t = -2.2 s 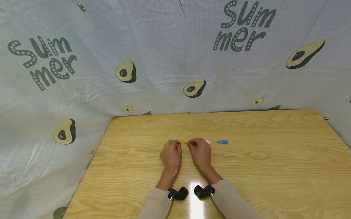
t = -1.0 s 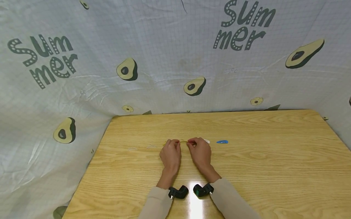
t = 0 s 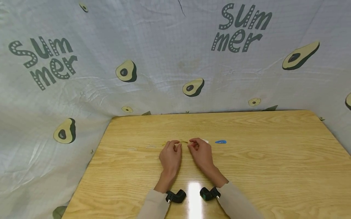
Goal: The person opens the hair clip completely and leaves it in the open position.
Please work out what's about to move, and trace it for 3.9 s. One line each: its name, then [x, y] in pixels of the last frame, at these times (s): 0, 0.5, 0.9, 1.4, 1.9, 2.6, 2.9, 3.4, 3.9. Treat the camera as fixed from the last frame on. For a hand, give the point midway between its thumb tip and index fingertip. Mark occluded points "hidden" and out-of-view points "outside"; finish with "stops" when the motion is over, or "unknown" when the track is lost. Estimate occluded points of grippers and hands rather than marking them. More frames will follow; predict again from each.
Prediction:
left hand: [178, 143] [187, 145] [193, 144] [197, 142] stops
right hand: [186, 143] [196, 143] [204, 142] [204, 141] [204, 141] [203, 143] stops

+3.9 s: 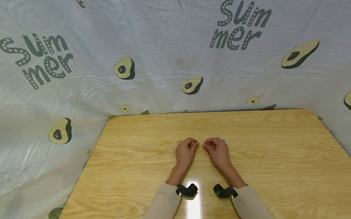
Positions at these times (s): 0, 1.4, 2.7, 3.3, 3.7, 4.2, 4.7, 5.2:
white hair clip: [201, 144] [199, 154] [197, 169] [196, 172] stops
left hand: [196, 142] [191, 154] [191, 170] [191, 173] stops
right hand: [201, 144] [198, 155] [198, 169] stops

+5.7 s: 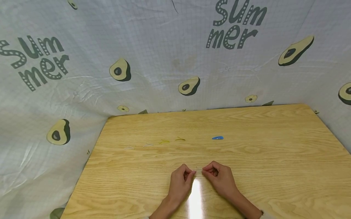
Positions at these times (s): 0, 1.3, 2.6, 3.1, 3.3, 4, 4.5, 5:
white hair clip: [199, 170] [199, 163] [194, 145] [195, 140] stops
left hand: [192, 174] [193, 165] [188, 145] [189, 141] stops
right hand: [200, 171] [201, 164] [196, 145] [197, 140] stops

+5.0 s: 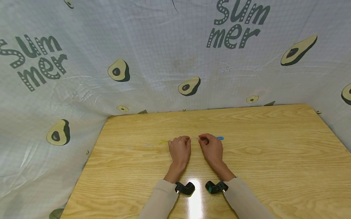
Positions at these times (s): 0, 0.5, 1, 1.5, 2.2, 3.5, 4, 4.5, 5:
blue hair clip: [220, 138] [220, 138] [220, 138] [220, 138] [217, 140] [220, 141] [219, 143] [214, 147] [206, 153]
left hand: [187, 138] [188, 140] [199, 141] [208, 141] [212, 140] [212, 141] [212, 143] [208, 147] [200, 151]
right hand: [197, 138] [198, 138] [207, 137] [218, 137] [218, 139] [218, 140] [218, 142] [214, 146] [206, 152]

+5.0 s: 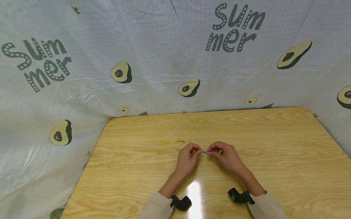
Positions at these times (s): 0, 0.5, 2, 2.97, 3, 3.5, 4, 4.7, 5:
blue hair clip: [206, 152] [198, 158] [191, 164] stops
left hand: [199, 151] [191, 158] [184, 165] stops
right hand: [206, 152] [199, 158] [192, 165] stops

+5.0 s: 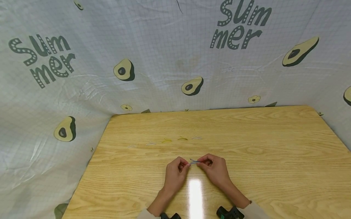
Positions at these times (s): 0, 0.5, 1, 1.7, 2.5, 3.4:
blue hair clip: [195, 162] [195, 161] [198, 155] [206, 145] [211, 140] [210, 139]
left hand: [187, 165] [187, 164] [191, 157] [198, 148] [203, 141] [203, 139]
right hand: [195, 163] [194, 162] [198, 156] [206, 147] [212, 140] [211, 140]

